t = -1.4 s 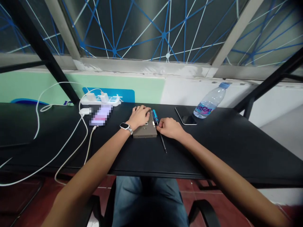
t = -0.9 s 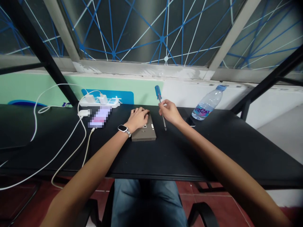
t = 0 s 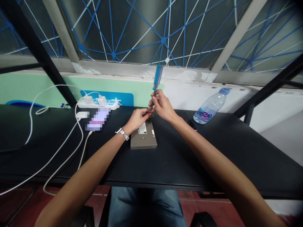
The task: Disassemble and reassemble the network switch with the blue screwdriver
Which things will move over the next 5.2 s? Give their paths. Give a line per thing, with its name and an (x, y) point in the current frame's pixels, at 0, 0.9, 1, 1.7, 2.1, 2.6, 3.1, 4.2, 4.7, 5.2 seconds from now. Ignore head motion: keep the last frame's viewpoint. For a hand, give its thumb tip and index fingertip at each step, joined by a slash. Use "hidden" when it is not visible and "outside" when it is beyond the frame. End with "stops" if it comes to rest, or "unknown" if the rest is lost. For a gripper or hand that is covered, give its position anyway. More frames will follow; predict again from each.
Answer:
right hand: (151, 97)/(152, 97) (152, 99)/(152, 99) (152, 99)/(152, 100) (150, 100)/(155, 102) (151, 101)/(154, 103) (150, 103)/(152, 103) (151, 104)/(153, 106) (150, 105)/(153, 108) (150, 103)/(148, 102) (147, 105)/(155, 104)

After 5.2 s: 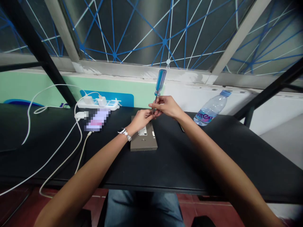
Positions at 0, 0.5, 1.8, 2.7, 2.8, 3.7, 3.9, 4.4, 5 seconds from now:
blue-handled screwdriver: (157, 94) (157, 93) (156, 94) (179, 107) (181, 113) (178, 120) (176, 119) (171, 122) (173, 122)
left hand: (156, 115)/(157, 117) (154, 115)/(156, 115) (152, 115)/(153, 115) (147, 121)/(149, 121) (149, 123)/(151, 124) (148, 122)/(149, 123) (147, 121)/(148, 123) (146, 121)/(148, 123) (143, 119)/(145, 122)
right hand: (147, 106)/(156, 106) (150, 104)/(152, 107) (150, 107)/(151, 105) (164, 113)/(173, 111) (164, 118)/(174, 115) (164, 119)/(171, 119) (164, 119)/(170, 120) (162, 120)/(165, 122) (164, 119)/(167, 122)

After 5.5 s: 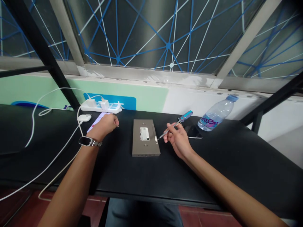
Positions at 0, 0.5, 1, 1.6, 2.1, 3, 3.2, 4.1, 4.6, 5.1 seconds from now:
blue-handled screwdriver: (176, 124) (168, 127) (168, 134) (163, 124) (163, 124) (163, 124) (163, 124) (163, 124) (168, 134) (166, 115)
network switch body with green circuit board: (145, 138) (145, 138) (146, 138) (145, 128) (145, 137) (147, 133) (150, 134) (150, 142) (149, 142) (147, 145)
grey metal switch cover: hidden hidden hidden hidden (146, 132) (165, 127) (174, 118) (139, 113) (142, 113) (142, 113)
left hand: (112, 126)/(116, 127) (146, 128)/(146, 121) (146, 127)/(139, 117) (137, 112)/(138, 101) (142, 117)/(147, 128) (147, 122)/(147, 120) (147, 125)/(147, 125) (140, 132)/(139, 125) (150, 121)/(151, 120) (149, 122)/(155, 123)
right hand: (168, 124)/(174, 127) (164, 129)/(170, 133) (164, 134)/(168, 132) (157, 133)/(159, 119) (167, 136)/(162, 131) (172, 121)/(171, 125) (176, 116)/(180, 119) (144, 117)/(143, 115) (162, 130)/(169, 131) (159, 111)/(161, 112)

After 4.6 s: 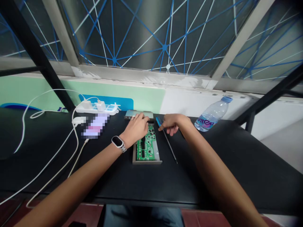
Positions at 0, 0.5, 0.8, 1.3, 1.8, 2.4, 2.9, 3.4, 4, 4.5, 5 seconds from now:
blue-handled screwdriver: (166, 136) (163, 116) (157, 99) (155, 101) stops
left hand: (147, 123)/(149, 122) (146, 124)/(153, 125) (150, 124)/(155, 121) (150, 123)/(152, 122) (151, 123)/(151, 123) (150, 123)/(151, 123) (151, 123)/(151, 124) (151, 123)/(151, 124) (151, 121)/(154, 121) stops
right hand: (159, 131)/(166, 132) (156, 113)/(158, 114) (155, 101)/(157, 97) (153, 104)/(153, 99) (152, 104)/(152, 101) (150, 101)/(157, 106) (152, 101)/(158, 105) (152, 103)/(156, 106) (149, 101)/(160, 106) (150, 102)/(153, 107) (148, 103)/(157, 106)

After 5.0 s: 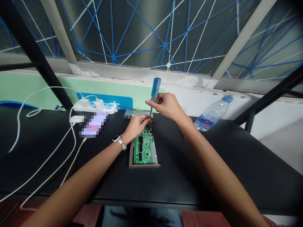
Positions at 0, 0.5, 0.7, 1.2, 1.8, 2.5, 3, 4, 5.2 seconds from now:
right hand: (147, 102)/(157, 105) (148, 109)/(153, 110) (149, 110)/(152, 111) (151, 111)/(150, 110) (149, 111)/(153, 112) (151, 112)/(152, 112) (146, 112)/(147, 114) stops

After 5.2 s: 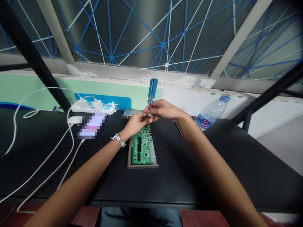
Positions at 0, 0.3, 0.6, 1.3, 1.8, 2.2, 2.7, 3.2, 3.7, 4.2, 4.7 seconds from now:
blue-handled screwdriver: (150, 102) (150, 101) (151, 101) (148, 102) (167, 103) (175, 125) stops
left hand: (152, 121)/(152, 121) (153, 119)/(151, 122) (150, 121)/(150, 121) (152, 120)/(150, 122) (143, 124)/(144, 123) (141, 133)/(144, 133) (142, 134)/(143, 136) (141, 131)/(143, 133) (142, 130)/(144, 131) (125, 123)/(126, 124) (116, 128)/(117, 130)
right hand: (146, 114)/(144, 115) (146, 112)/(148, 113) (149, 114)/(149, 113) (148, 114)/(148, 115) (156, 111)/(160, 111) (163, 126)/(171, 126) (162, 128)/(170, 127) (162, 126)/(166, 128) (163, 125)/(166, 128) (165, 124)/(168, 127) (162, 126)/(166, 128)

